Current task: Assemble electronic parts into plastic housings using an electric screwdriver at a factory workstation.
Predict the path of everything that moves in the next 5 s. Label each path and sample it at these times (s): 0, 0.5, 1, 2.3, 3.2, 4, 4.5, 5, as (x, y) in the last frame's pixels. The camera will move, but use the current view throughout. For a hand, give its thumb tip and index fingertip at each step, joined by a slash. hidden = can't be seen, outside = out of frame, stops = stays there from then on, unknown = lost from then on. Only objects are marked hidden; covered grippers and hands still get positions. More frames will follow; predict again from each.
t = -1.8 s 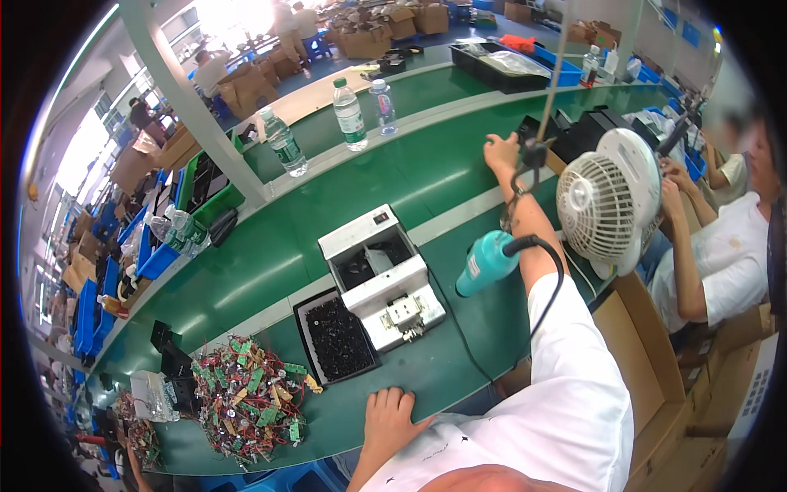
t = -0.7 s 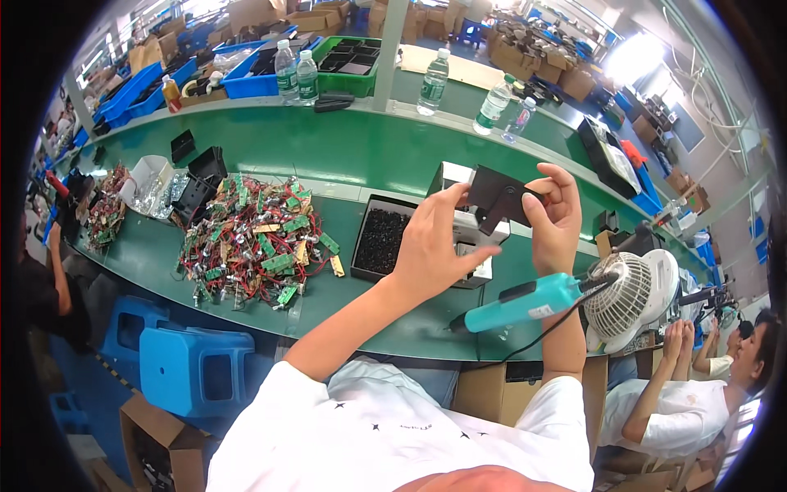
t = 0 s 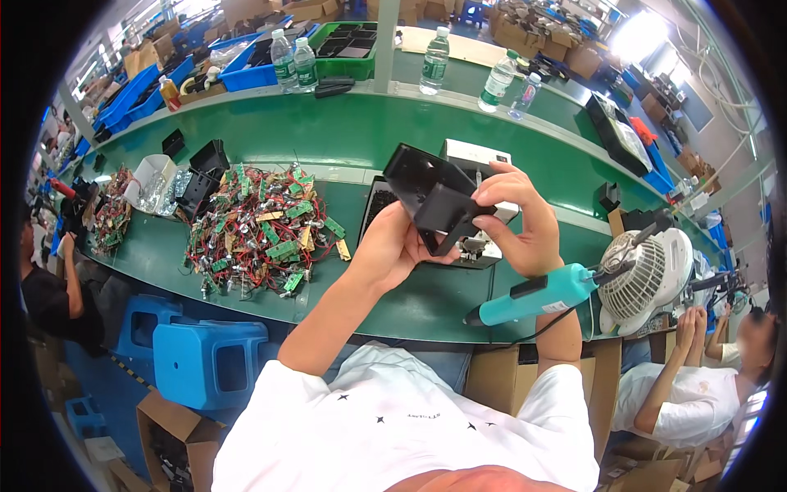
teal electric screwdriver: (536, 295) (536, 295) (536, 295) (519, 199) (494, 213) (574, 262) (536, 303) (536, 303)
black plastic housing with clip: (433, 197) (483, 182) (435, 243) (438, 284) (441, 283) (372, 134) (279, 140) (279, 140)
black plastic housing with clip: (607, 196) (607, 196) (607, 196) (607, 196) (607, 196) (607, 196) (607, 196) (569, 114)
left hand: (415, 195)/(439, 196) (437, 214)/(435, 195) (413, 274)/(410, 279) (426, 297)/(416, 304) (431, 302)/(419, 301) (330, 121)/(327, 113) (424, 127)/(426, 111) (452, 166)/(469, 146)
right hand: (471, 237)/(473, 199) (488, 214)/(486, 209) (535, 220)/(518, 202) (558, 227)/(515, 168) (539, 263)/(474, 196) (583, 288)/(535, 241) (518, 156)/(521, 139) (549, 130)/(553, 122)

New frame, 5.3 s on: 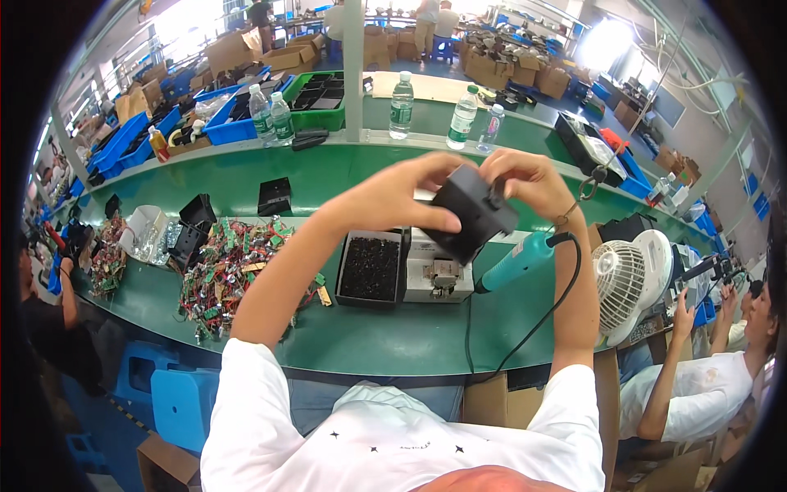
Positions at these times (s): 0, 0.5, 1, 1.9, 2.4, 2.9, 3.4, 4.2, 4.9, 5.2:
teal electric screwdriver: (515, 262) (515, 262) (515, 262) (519, 242) (494, 238) (501, 259) (475, 258) (567, 260) (516, 226) (518, 227)
black plastic housing with clip: (470, 213) (407, 216) (419, 261) (416, 327) (419, 332) (420, 332) (420, 332) (416, 323) (350, 190) (363, 192)
left hand: (447, 214)/(467, 187) (401, 219)/(383, 207) (395, 278)/(394, 276) (400, 339)/(396, 342) (405, 343)/(399, 345) (406, 342)/(400, 344) (406, 341)/(401, 343) (410, 338)/(404, 308) (340, 173)/(331, 166) (359, 160)/(349, 145)
right hand: (496, 194)/(490, 184) (443, 210)/(420, 204) (437, 244)/(424, 253) (552, 261)/(504, 217) (519, 255)/(480, 213) (558, 281)/(485, 226) (514, 284)/(451, 241) (576, 289)/(545, 232) (494, 233)/(517, 217) (493, 232)/(519, 217)

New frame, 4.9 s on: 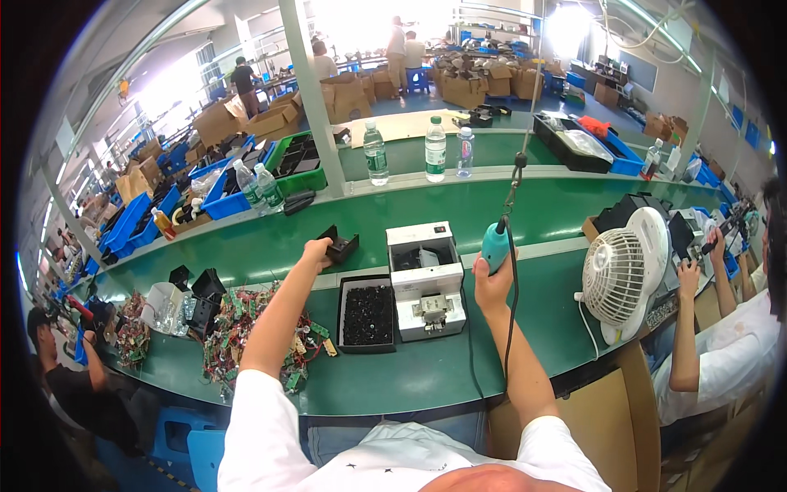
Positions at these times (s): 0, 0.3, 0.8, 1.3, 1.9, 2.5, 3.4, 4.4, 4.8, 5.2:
black plastic housing with clip: (338, 246) (190, 249) stops
left hand: (326, 232)/(317, 227) (336, 218)/(325, 205) (400, 320)/(397, 318) (357, 398)/(360, 393) (349, 378)/(350, 390) (372, 392)/(361, 379) (371, 402)/(361, 367) (364, 395)/(359, 368) (367, 390)/(348, 371) (366, 382)/(359, 381)

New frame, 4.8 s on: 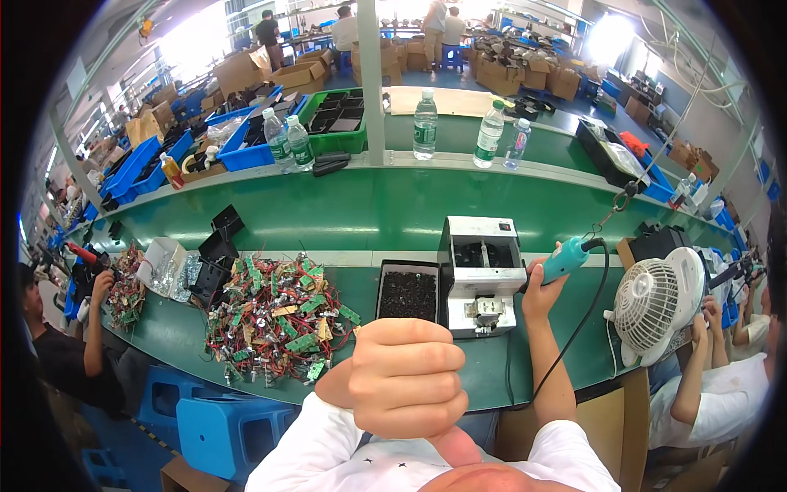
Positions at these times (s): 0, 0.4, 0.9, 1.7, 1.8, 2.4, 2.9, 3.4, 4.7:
teal electric screwdriver: (562, 261) (562, 260) (562, 260) (562, 260) (563, 261) (561, 259) (562, 261) (569, 272) (563, 296)
black plastic housing with clip: hidden hidden (622, 220) (622, 220) (622, 220) (622, 220) (622, 220) (622, 220) (559, 202)
left hand: (490, 431)/(448, 402) (475, 416)/(456, 411) (468, 411)/(453, 416) (491, 426)/(456, 397) (491, 429)/(456, 399) (489, 422)/(456, 397) (490, 452)/(462, 396) (496, 443)/(468, 393) (495, 308)/(501, 262)
right hand: (539, 263)/(556, 247) (538, 264)/(556, 247) (537, 265)/(557, 246) (538, 266)/(556, 248) (538, 265)/(556, 247) (536, 264)/(557, 245) (536, 264)/(557, 247) (585, 265)/(584, 244) (581, 199)/(581, 180)

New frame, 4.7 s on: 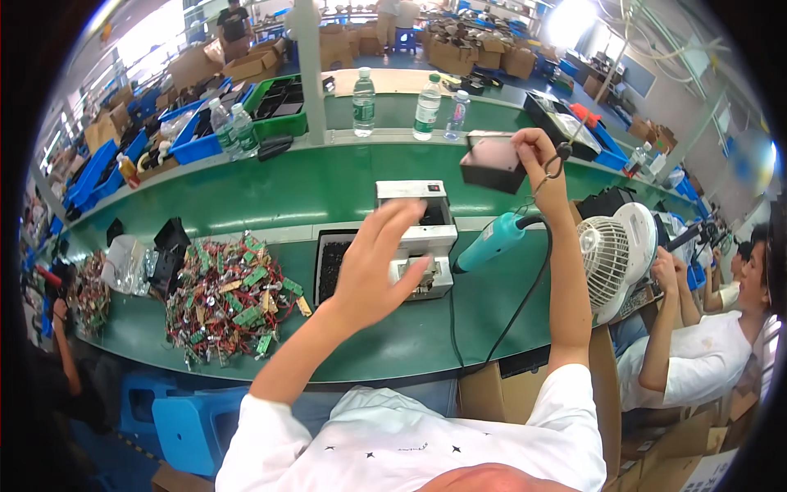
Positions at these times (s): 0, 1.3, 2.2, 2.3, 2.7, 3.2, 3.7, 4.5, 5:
teal electric screwdriver: (491, 242) (491, 242) (479, 231) (475, 231) (470, 237) (454, 252) (450, 263) (518, 215) (512, 223)
black plastic housing with clip: (494, 162) (388, 241) (399, 323) (401, 324) (403, 329) (402, 325) (402, 325) (325, 191) (284, 197)
left hand: (423, 259)/(422, 211) (364, 257)/(371, 266) (381, 328)/(380, 334) (383, 329)/(382, 335) (386, 333)/(383, 337) (387, 331)/(381, 338) (401, 330)/(386, 311) (315, 182)/(316, 179) (365, 141)/(347, 123)
right hand: (515, 157)/(513, 139) (412, 270)/(406, 257) (519, 246)/(457, 202) (514, 244)/(454, 202) (520, 233)/(441, 206) (517, 261)/(429, 236) (501, 265)/(431, 235) (509, 219)/(524, 203) (498, 224)/(511, 213)

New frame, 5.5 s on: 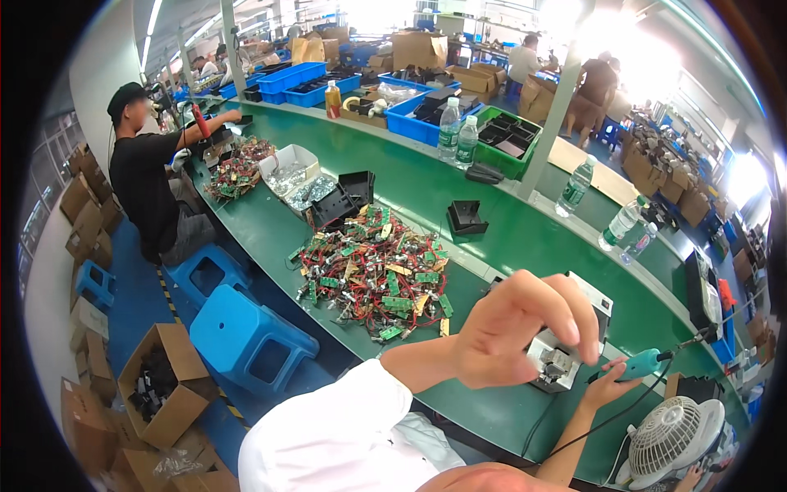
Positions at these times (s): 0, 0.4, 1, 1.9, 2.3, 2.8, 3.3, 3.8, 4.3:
left hand: (531, 386)/(576, 326) (383, 364)/(516, 326) (491, 394)/(583, 358) (462, 365)/(541, 341) (480, 348)/(552, 330) (521, 362)/(586, 362) (435, 333)/(476, 353) (447, 340)/(491, 357) (429, 363)/(505, 381)

